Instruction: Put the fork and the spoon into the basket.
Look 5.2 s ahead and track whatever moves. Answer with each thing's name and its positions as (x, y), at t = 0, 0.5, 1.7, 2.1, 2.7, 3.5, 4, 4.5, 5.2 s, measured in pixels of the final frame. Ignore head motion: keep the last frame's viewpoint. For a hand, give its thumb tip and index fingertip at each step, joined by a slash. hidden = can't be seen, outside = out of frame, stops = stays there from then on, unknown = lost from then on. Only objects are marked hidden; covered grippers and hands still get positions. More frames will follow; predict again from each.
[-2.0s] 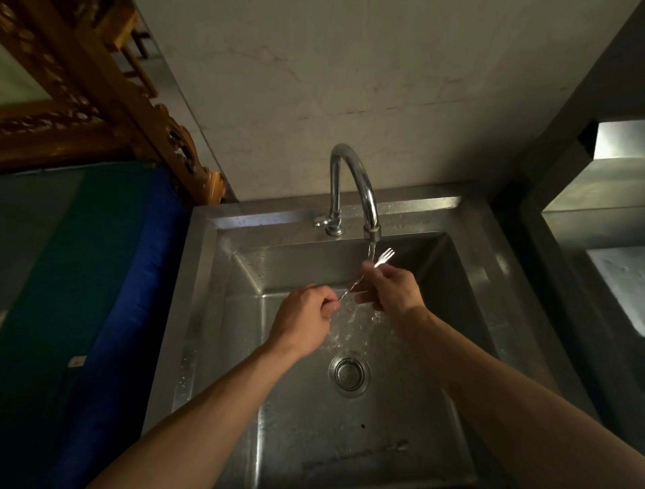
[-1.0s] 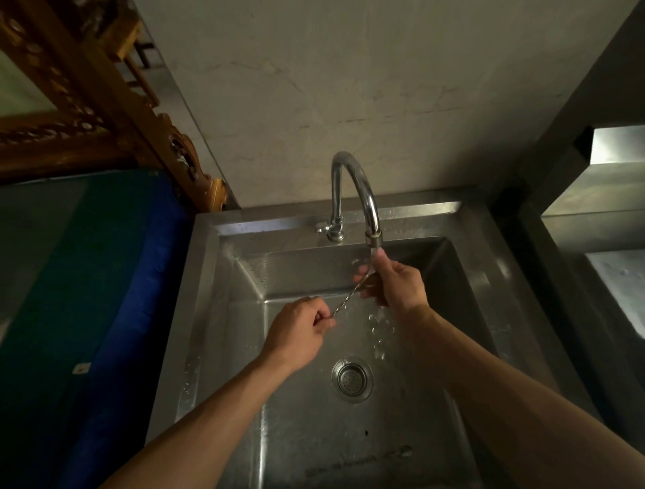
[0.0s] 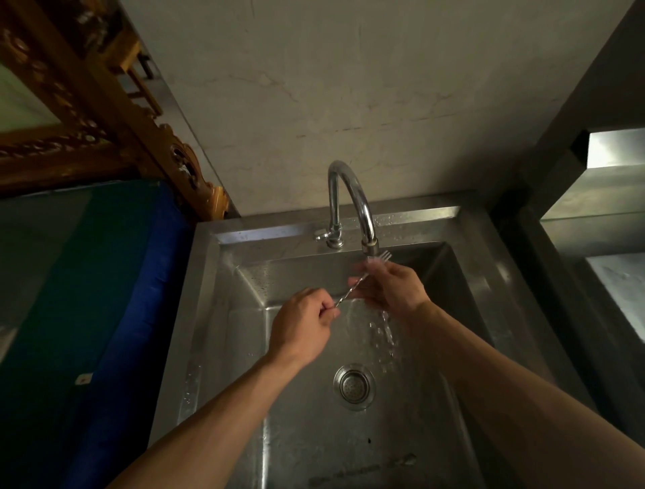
twisted metal spoon with fork end: (336, 305) (325, 311) (355, 303) (344, 309) (349, 322) (356, 320) (351, 320) (349, 322) (349, 327)
left hand: (336, 307)/(331, 311) (320, 316)/(317, 320) (344, 304)/(345, 299) (341, 298)/(346, 305) (353, 305)/(356, 316) (359, 313)/(359, 325) (350, 319)/(353, 331) (352, 323)/(350, 329) (358, 333)/(349, 333)
right hand: (368, 260)/(356, 269) (357, 271)/(348, 270) (351, 315)/(348, 316) (339, 313)/(334, 327) (355, 289)/(352, 289) (370, 266)/(365, 281) (362, 268)/(358, 285) (358, 276)/(355, 289) (364, 264)/(356, 288)

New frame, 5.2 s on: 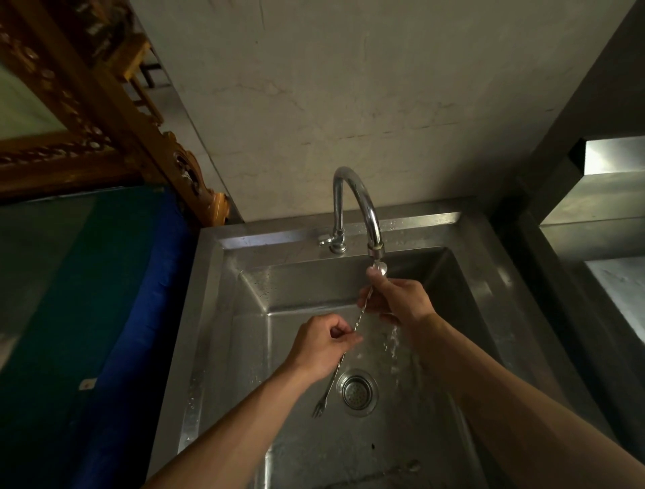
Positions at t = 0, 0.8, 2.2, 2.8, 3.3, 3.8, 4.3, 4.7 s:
twisted metal spoon with fork end: (355, 331) (354, 332) (357, 331) (372, 330) (349, 318) (347, 306) (389, 266) (423, 252)
left hand: (363, 336)/(355, 337) (357, 331)/(361, 342) (358, 330)/(359, 347) (371, 336)/(372, 354) (344, 322)/(352, 334) (345, 306)/(349, 315) (370, 273)/(372, 284) (373, 278)/(376, 281)
right hand: (369, 268)/(361, 291) (367, 270)/(363, 286) (365, 275)/(364, 265) (382, 261)/(371, 271) (374, 266)/(367, 266) (355, 277)/(353, 274) (392, 257)/(390, 254) (440, 239)/(434, 236)

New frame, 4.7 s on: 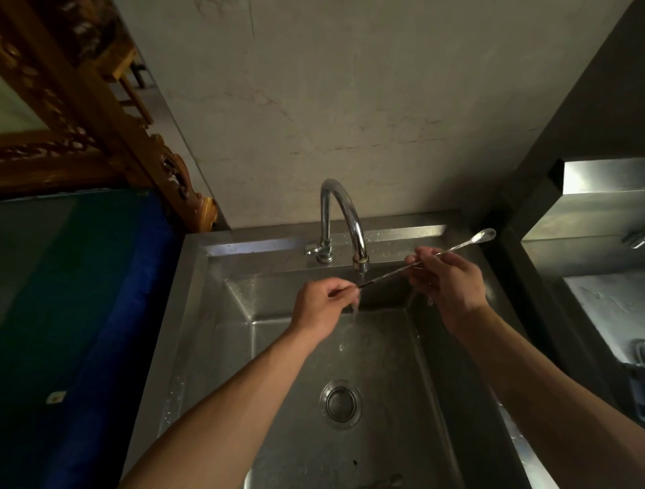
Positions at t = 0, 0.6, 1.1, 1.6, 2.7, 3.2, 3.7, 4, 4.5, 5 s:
twisted metal spoon with fork end: (408, 266) (423, 266) (344, 296) (298, 314) (326, 311) (342, 301) (359, 288) (363, 288) (364, 289) (373, 290)
left hand: (358, 290)/(362, 294) (363, 285)/(364, 289) (329, 303)/(323, 309) (279, 327)/(280, 334) (313, 321)/(306, 339) (324, 314)/(324, 327) (316, 263)/(312, 242) (323, 267)/(318, 249) (317, 270)/(318, 256) (327, 275)/(328, 267)
right hand: (425, 253)/(419, 250) (442, 252)/(436, 250) (346, 290)/(348, 286) (355, 281)/(354, 279) (345, 285)/(346, 292) (344, 296)/(341, 285) (356, 278)/(347, 283) (358, 282)/(353, 283) (361, 285)/(354, 284) (370, 283)/(361, 284)

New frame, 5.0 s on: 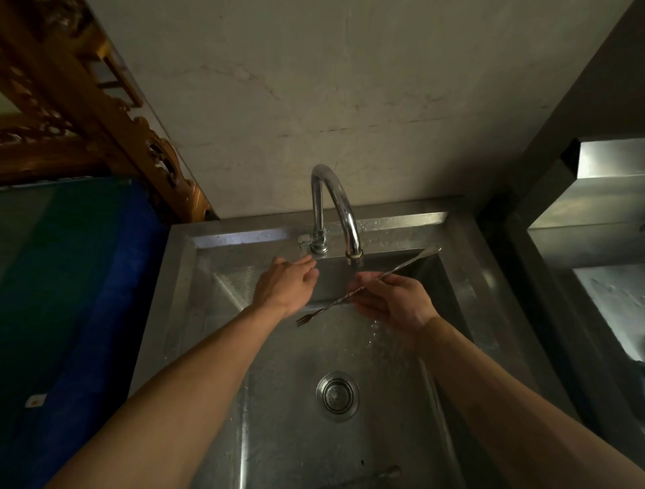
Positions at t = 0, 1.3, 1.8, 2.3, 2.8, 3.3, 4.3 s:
twisted metal spoon with fork end: (369, 284) (257, 170) hidden hidden hidden hidden outside
left hand: (320, 268)/(322, 259) (216, 196)/(216, 172) (144, 201)/(174, 181) outside unknown
right hand: (365, 277)/(356, 279) (398, 180)/(393, 154) (436, 181)/(383, 148) (56, 167)/outside outside outside outside

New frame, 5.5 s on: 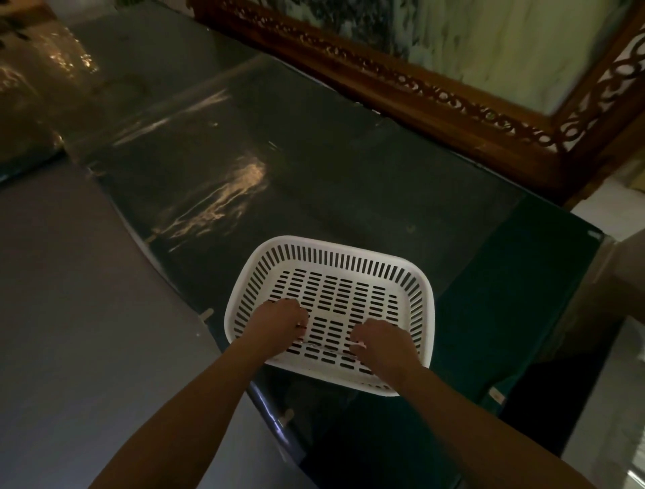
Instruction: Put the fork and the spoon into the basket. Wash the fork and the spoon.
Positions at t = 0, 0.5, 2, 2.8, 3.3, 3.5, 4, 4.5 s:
twisted metal spoon with fork end: (328, 341) (331, 369) hidden hidden hidden hidden hidden hidden
left hand: (305, 328)/(305, 322) (334, 296)/(330, 257) unknown
right hand: (349, 340)/(348, 332) (390, 305)/(397, 275) unknown

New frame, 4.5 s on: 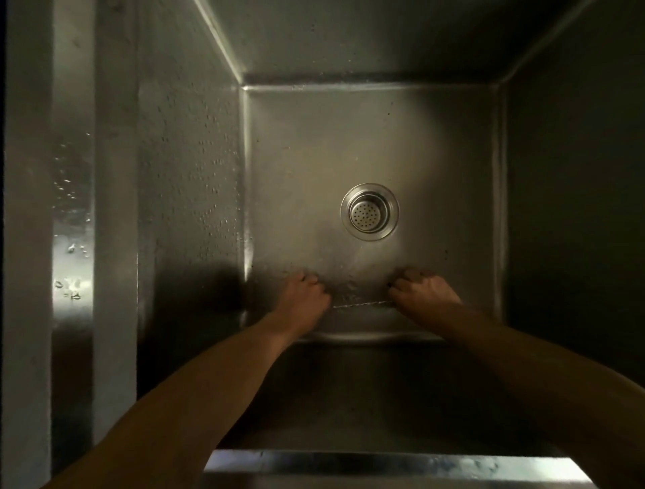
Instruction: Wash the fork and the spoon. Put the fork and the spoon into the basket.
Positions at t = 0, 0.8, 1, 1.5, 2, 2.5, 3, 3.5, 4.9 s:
twisted metal spoon with fork end: (359, 303) (371, 256) (398, 211) hidden hidden hidden hidden hidden hidden
left hand: (317, 302)/(320, 296) (320, 251)/(318, 244) (323, 203)/(317, 206) unknown
right hand: (418, 324)/(409, 309) (424, 254)/(418, 242) (465, 201)/(463, 197) unknown

